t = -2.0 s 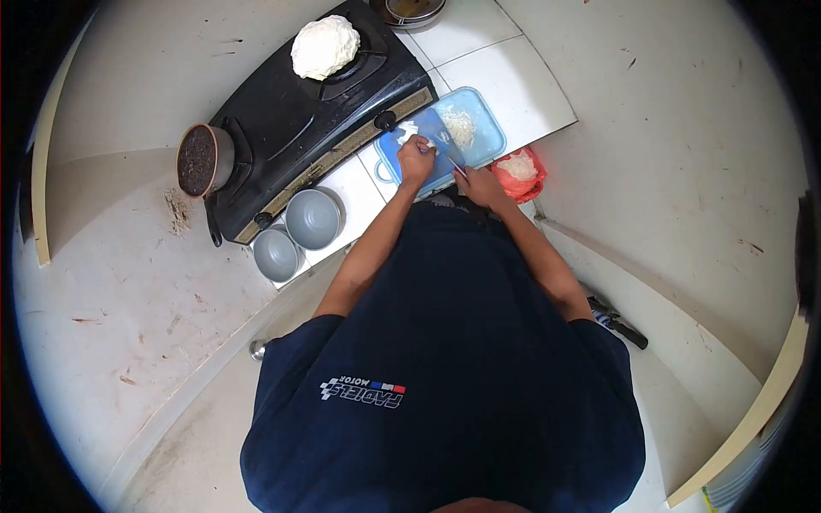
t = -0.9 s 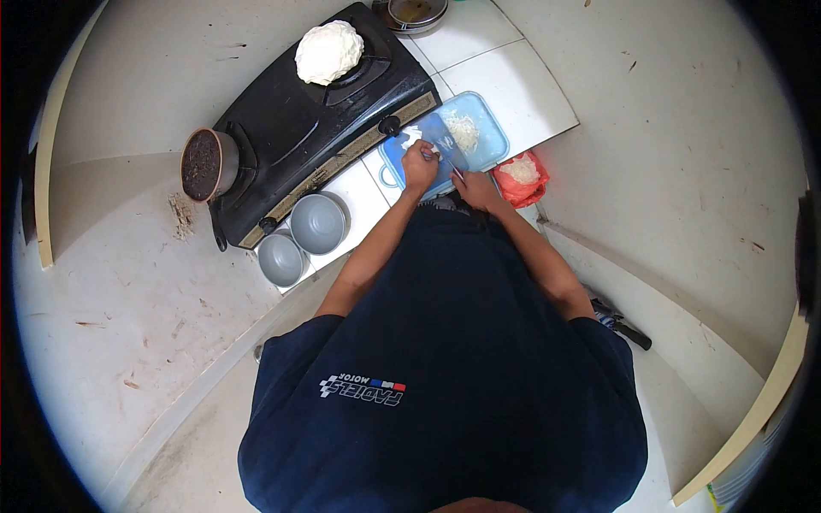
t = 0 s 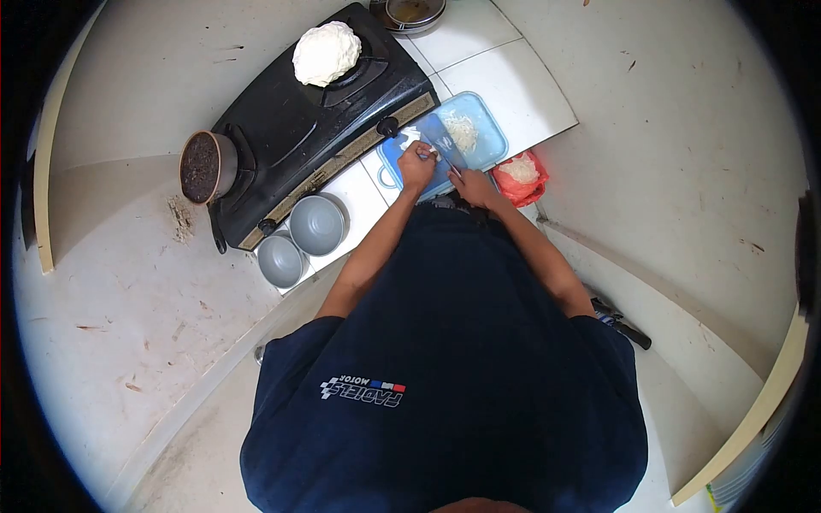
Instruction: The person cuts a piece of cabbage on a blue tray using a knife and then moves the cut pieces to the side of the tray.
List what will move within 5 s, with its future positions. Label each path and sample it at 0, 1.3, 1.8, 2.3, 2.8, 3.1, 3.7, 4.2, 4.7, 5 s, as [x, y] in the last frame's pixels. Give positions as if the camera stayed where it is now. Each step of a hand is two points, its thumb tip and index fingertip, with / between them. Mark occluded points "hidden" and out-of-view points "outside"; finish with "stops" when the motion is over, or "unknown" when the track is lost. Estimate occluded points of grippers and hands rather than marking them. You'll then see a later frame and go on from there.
kitchen knife: [445, 160] [447, 159] [444, 156] [449, 162] [450, 162] [445, 170] [461, 157] [465, 178] [442, 171] [439, 169]
left hand: [434, 153]/[429, 149] [434, 152]/[429, 149] [434, 153]/[429, 150] [432, 155]/[427, 151] [425, 158]/[421, 151] [427, 161]/[418, 156] [417, 165]/[416, 157] [420, 165]/[425, 157] [428, 164]/[429, 157] [428, 162]/[430, 155]
right hand: [448, 173]/[461, 184] [455, 178]/[465, 188] [454, 176]/[466, 195] [457, 182]/[465, 190] [456, 181]/[465, 191] [450, 185]/[460, 191] [462, 177]/[471, 191] [465, 205]/[469, 217] [442, 185]/[451, 201] [440, 184]/[451, 200]

